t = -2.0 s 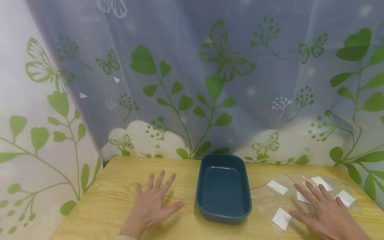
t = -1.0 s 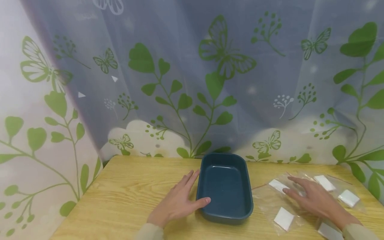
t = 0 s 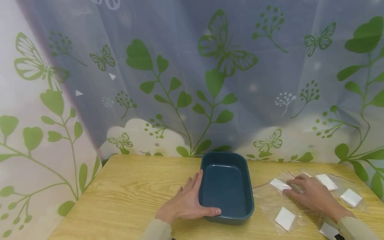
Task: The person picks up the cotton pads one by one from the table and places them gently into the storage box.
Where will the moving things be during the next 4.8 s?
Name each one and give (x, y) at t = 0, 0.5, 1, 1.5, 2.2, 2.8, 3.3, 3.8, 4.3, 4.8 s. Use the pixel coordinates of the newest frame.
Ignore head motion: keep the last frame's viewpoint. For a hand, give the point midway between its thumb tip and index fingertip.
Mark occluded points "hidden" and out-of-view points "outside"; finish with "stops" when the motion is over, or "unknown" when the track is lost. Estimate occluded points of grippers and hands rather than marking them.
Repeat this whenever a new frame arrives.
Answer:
cotton pad in small clear zip bag: (280, 184) (280, 184) (280, 185) (279, 183) (273, 182) (263, 179) (254, 178) (243, 178) (236, 181) (230, 182)
right hand: (279, 184) (281, 184) (281, 183) (280, 181) (274, 177) (265, 175) (256, 174) (246, 176) (237, 179) (232, 180)

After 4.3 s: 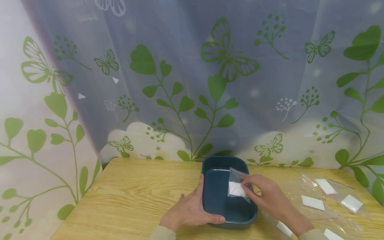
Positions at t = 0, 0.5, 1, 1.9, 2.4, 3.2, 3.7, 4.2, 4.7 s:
cotton pad in small clear zip bag: (238, 185) (231, 186) (228, 187) (229, 198) stops
cotton pad in large clear zip bag: (282, 227) (282, 227) (282, 227) (282, 227) (282, 227) (282, 227) (282, 227) (282, 227) (280, 216)
right hand: (239, 183) (233, 184) (230, 184) (245, 181) (259, 181) (274, 193) (274, 200) stops

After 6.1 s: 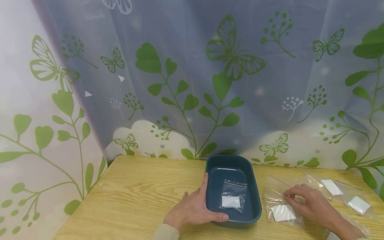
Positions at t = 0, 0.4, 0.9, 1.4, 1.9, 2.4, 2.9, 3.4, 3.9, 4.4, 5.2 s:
cotton pad in large clear zip bag: (282, 206) (282, 200) (282, 193) (280, 188) (266, 184) (250, 184) (239, 184) (235, 188) (232, 189) stops
right hand: (280, 194) (282, 189) (284, 183) (283, 176) (271, 172) (255, 171) (244, 173) (238, 179) (236, 179) (244, 177) (265, 180)

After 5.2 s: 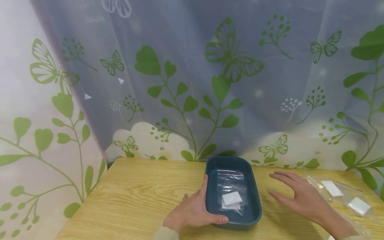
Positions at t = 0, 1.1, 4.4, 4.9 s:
right hand: (265, 181) (305, 186) unknown

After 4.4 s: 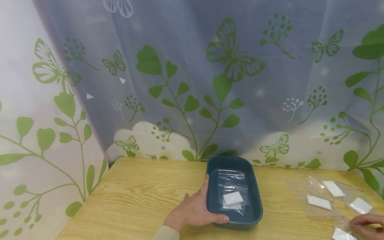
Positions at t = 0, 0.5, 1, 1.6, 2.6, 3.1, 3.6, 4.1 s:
cotton pad in small clear zip bag: hidden hidden hidden (323, 206) (293, 191) (279, 187) (268, 185) (254, 183)

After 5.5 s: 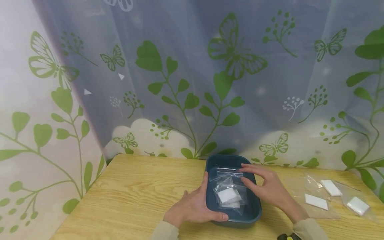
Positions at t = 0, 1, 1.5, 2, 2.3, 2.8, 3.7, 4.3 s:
cotton pad in large clear zip bag: (316, 201) (316, 201) (316, 201) (316, 201) (316, 201) (316, 201) (311, 200) (308, 199)
right hand: (238, 172) (260, 176) (275, 180) (287, 186) (289, 189) (294, 192) (294, 195) (293, 196)

